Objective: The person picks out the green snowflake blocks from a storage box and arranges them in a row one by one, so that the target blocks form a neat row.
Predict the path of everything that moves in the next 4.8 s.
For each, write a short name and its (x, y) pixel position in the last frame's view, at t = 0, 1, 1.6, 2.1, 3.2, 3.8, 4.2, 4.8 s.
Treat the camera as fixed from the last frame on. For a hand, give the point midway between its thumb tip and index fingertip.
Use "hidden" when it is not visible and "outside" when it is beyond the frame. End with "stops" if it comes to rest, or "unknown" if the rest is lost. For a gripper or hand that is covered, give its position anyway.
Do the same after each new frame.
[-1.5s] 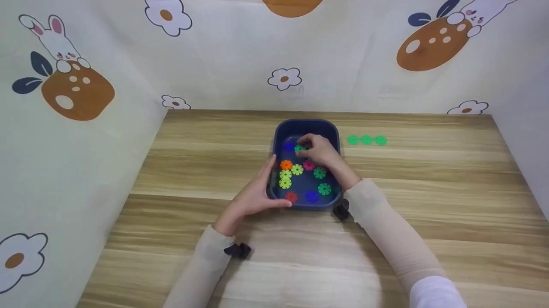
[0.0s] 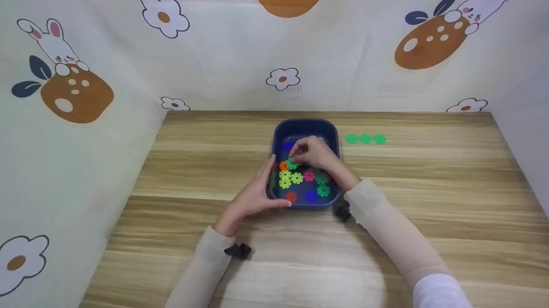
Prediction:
green snowflake block: (292, 163) (297, 150) (311, 138) (330, 128) (379, 120) (391, 126) (394, 131) (395, 138)
right hand: (287, 162) (294, 147) (308, 135) (328, 125) (378, 119) (392, 126) (394, 131) (395, 138)

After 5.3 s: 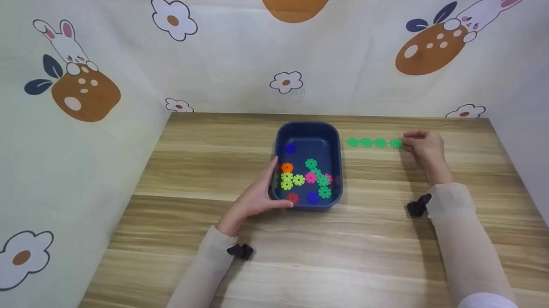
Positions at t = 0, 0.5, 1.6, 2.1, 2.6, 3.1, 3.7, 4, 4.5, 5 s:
green snowflake block: (311, 163) (311, 163) (311, 163) (311, 163) (311, 163) (311, 163) (311, 163) (308, 163) (303, 169) (299, 165)
right hand: (398, 140) (397, 135) (378, 134) (365, 134) (348, 134) (322, 141) (295, 156) (298, 165) (300, 171) (294, 164)

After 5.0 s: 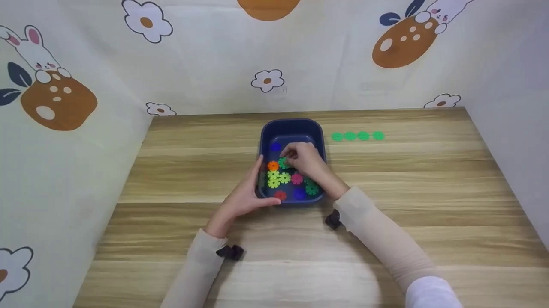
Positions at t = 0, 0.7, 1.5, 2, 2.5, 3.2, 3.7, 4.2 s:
green snowflake block: (284, 163) (302, 143) (347, 126) (366, 121) (385, 120) (395, 127) (395, 134) (393, 134)
right hand: (279, 162) (300, 142) (347, 125) (366, 121) (386, 122) (396, 129) (394, 135) (395, 135)

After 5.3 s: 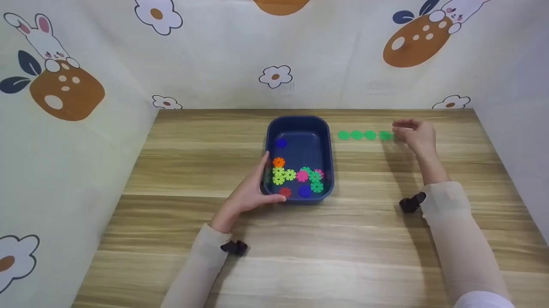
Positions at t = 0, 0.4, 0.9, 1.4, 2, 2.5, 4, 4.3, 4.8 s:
green snowflake block: (306, 172) (306, 172) (306, 172) (306, 172) (306, 172) hidden (294, 169) (298, 154) (331, 126)
right hand: (391, 128) (378, 127) (351, 130) (320, 142) (291, 159) (290, 178) (287, 164) (293, 151) (330, 124)

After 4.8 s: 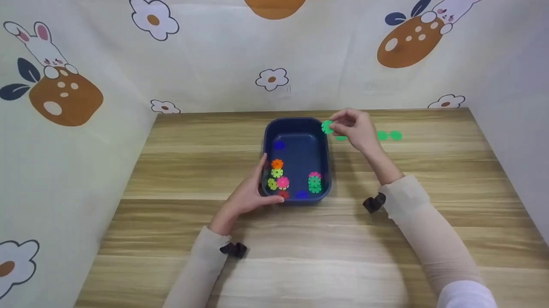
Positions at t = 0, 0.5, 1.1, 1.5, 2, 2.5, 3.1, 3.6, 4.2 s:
green snowflake block: (328, 127) (372, 116) (402, 123) (409, 130) (410, 135) stops
right hand: (327, 125) (371, 115) (402, 124) (409, 132) (409, 137) (410, 138) (409, 130) (384, 129) (359, 132)

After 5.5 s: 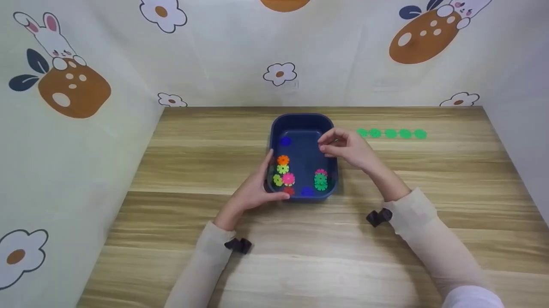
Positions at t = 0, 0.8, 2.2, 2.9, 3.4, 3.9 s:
green snowflake block: (320, 179) (311, 188) (296, 182) (309, 150) (338, 133) (375, 119)
right hand: (317, 149) (291, 184) (291, 181) (308, 148) (338, 133) (375, 120)

